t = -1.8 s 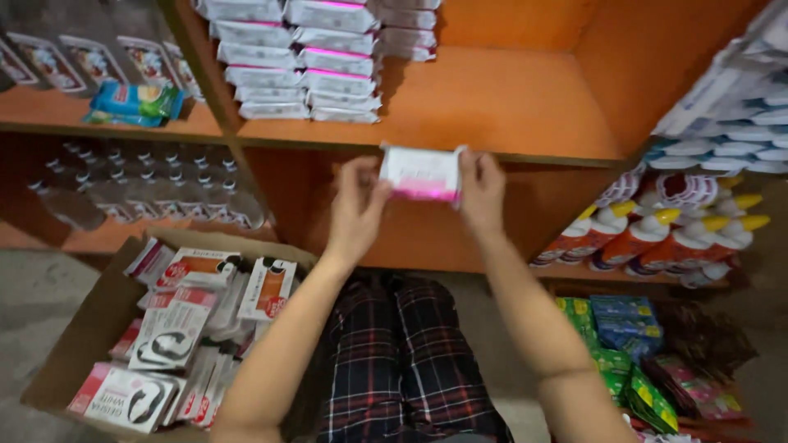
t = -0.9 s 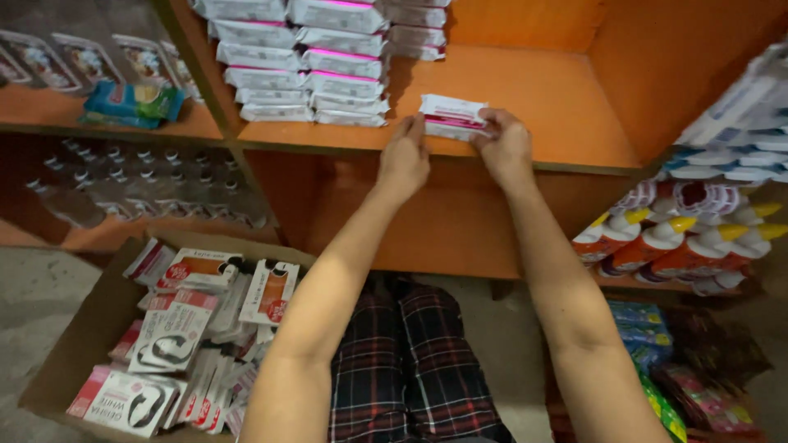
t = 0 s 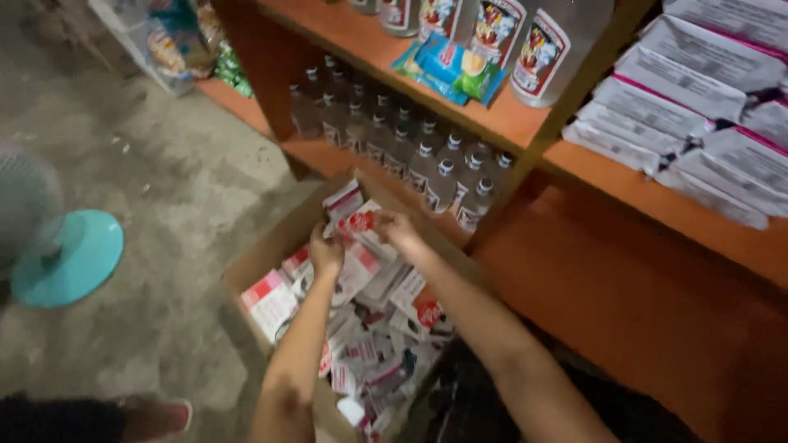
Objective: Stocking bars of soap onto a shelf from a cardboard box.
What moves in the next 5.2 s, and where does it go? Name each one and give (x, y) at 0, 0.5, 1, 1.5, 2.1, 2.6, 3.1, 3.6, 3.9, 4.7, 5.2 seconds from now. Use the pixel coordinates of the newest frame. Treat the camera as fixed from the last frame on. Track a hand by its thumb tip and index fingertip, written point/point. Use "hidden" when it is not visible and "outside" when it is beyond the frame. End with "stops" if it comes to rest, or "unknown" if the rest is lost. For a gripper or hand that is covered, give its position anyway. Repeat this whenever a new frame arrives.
white and pink wrapped soap bar: (343, 199) (351, 202) (463, 273) (686, 414) outside outside outside outside outside outside outside
left hand: (335, 234)/(324, 222) (346, 214)/(330, 206) (611, 404)/(628, 385) outside (602, 400)/(605, 386) (624, 393)/(621, 396) (653, 407)/(639, 403) (667, 393)/(646, 387) (669, 401)/(653, 394) (687, 402)/(669, 388) outside
right hand: (379, 226)/(373, 216) (385, 234)/(383, 214) (501, 332)/(496, 299) outside/(705, 404) outside outside outside outside outside outside outside

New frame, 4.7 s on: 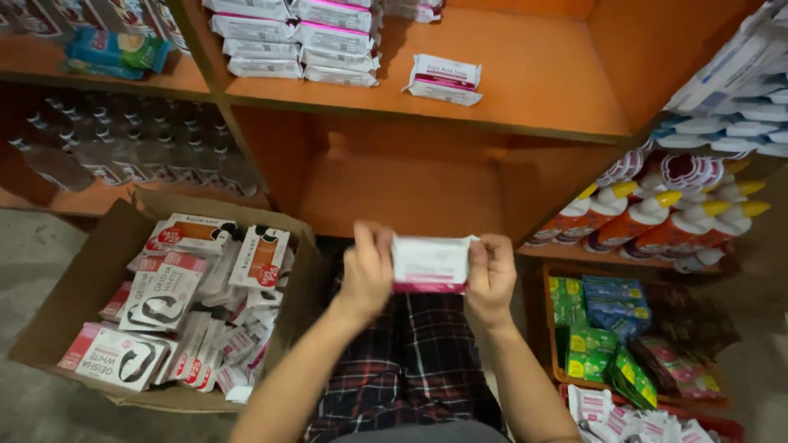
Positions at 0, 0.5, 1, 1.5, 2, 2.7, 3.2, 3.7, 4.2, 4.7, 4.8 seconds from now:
white and pink wrapped soap bar: (431, 263) (472, 138) (464, 47) (452, 59) stops
white and pink wrapped soap bar: hidden hidden hidden hidden hidden hidden hidden (255, 261) (330, 256) (369, 270) (375, 274)
left hand: (390, 232)/(382, 229) (445, 143)/(423, 113) (443, 56)/(432, 42) (298, 165)/(283, 135) (204, 286)/(200, 278) (247, 286)/(245, 288) (300, 307)/(287, 296) (246, 276)/(235, 261) (291, 264)/(294, 249) (321, 275)/(327, 271) (324, 277)/(326, 275)
right hand: (474, 238)/(473, 237) (518, 125)/(514, 130) (483, 64)/(493, 47) (389, 123)/(393, 107) (283, 222)/(279, 221) (305, 223)/(300, 221) (310, 225)/(306, 224) (295, 241)/(288, 246) (368, 257)/(368, 246) (412, 247)/(406, 249) (417, 244)/(411, 250)

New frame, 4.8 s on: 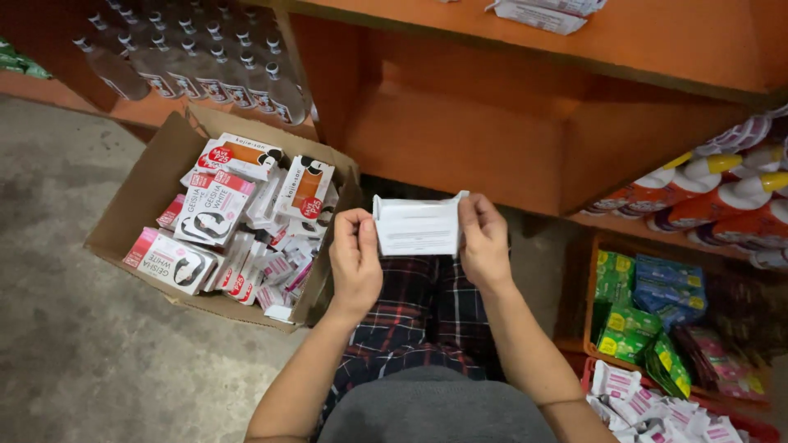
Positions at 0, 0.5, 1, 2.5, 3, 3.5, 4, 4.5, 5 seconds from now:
white and pink wrapped soap bar: (417, 226) (416, 231) (427, 228) (432, 225) (450, 232) (474, 213) outside outside outside
left hand: (367, 222)/(369, 220) (369, 211)/(368, 217) (374, 213)/(375, 216) (374, 213)/(370, 210) (398, 210)/(390, 223) (417, 176)/(415, 188) (528, 32)/outside outside outside
right hand: (464, 202)/(456, 207) (468, 206)/(462, 214) (471, 207)/(465, 213) (478, 217)/(474, 218) (499, 220)/(494, 219) (517, 211)/(510, 210) (629, 11)/(608, 33) outside outside

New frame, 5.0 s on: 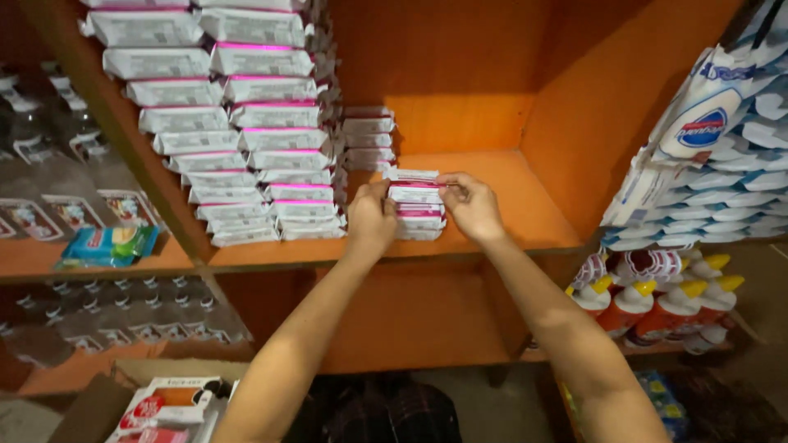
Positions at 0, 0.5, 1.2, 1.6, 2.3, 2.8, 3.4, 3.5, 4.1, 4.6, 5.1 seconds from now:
white and pink wrapped soap bar: (419, 217) (419, 217) (419, 217) (419, 217) (403, 202) (395, 205) (398, 158) (393, 148) (366, 89) stops
white and pink wrapped soap bar: (415, 188) (383, 123) (367, 117) (367, 120) (360, 108) stops
left hand: (386, 198)/(386, 177) (364, 145)/(358, 125) (376, 160)/(360, 126) (383, 156)/(361, 129) (383, 231)/(373, 204) (378, 233)/(369, 210) (380, 195)/(368, 166) (382, 184)/(364, 155) (369, 134)/(341, 107) (367, 142)/(340, 103) (371, 149)/(365, 141)
right hand: (440, 191)/(440, 181) (403, 136)/(400, 119) (391, 136)/(384, 116) (389, 146)/(380, 118) (431, 221)/(430, 197) (420, 228)/(425, 198) (422, 187)/(429, 160) (417, 172)/(423, 147) (391, 114)/(390, 86) (392, 115)/(378, 83) (383, 111)/(388, 96)

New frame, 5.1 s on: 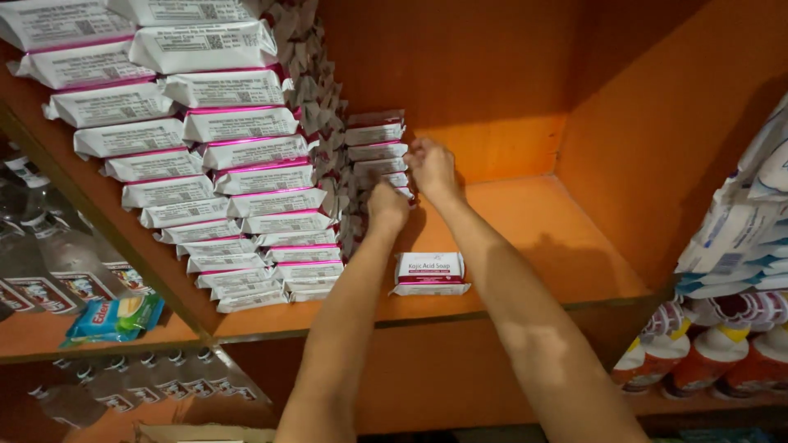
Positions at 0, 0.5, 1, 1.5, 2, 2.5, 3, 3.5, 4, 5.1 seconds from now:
white and pink wrapped soap bar: (431, 273) (431, 273) (423, 270) (415, 200) (394, 126) (383, 129) (380, 128) (386, 125) hidden hidden
left hand: (398, 194)/(391, 185) (401, 204)/(386, 191) (401, 297)/(398, 274) (400, 239)/(387, 209) (396, 182)/(376, 137) (397, 183)/(377, 139) (385, 168)/(368, 143) (422, 202)/(398, 163) outside outside
right hand: (410, 155)/(415, 138) (412, 157)/(421, 153) (449, 289)/(452, 265) (438, 228)/(436, 203) (423, 139)/(421, 117) (414, 137)/(402, 124) (412, 147)/(398, 125) (428, 153)/(416, 128) (352, 375)/(333, 376) outside

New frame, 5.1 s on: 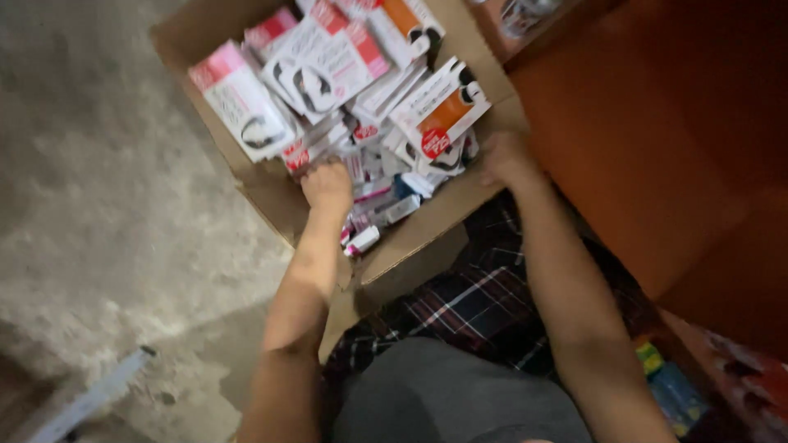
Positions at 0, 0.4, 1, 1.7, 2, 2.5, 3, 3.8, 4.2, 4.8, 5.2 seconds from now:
bunch of white and pink soap bars: hidden hidden hidden (458, 115) (478, 103) (509, 103) (498, 106) (482, 121) (450, 74) (470, 66) (470, 66)
pair of white and pink soap bars: (359, 240) (359, 240) (359, 240) (359, 240) (359, 240) (372, 249) (378, 245) (368, 237) (411, 41) (412, 53) (412, 62)
left hand: (338, 170)/(336, 170) (348, 184)/(344, 185) (386, 208)/(379, 198) (448, 123)/(432, 82) (368, 119)/(361, 117) (365, 243)/(358, 211) (377, 242)/(368, 222) (383, 226)/(364, 204) (406, 60)/(377, 16) unknown
right hand: (487, 146)/(482, 145) (484, 151)/(480, 150) (477, 142)/(475, 143) (488, 101)/(460, 85) (514, 88)/(483, 77) (546, 87)/(510, 74) (535, 91)/(506, 79) (514, 99)/(491, 92) (477, 88)/(492, 70) (504, 90)/(505, 70) (531, 97)/(532, 82)

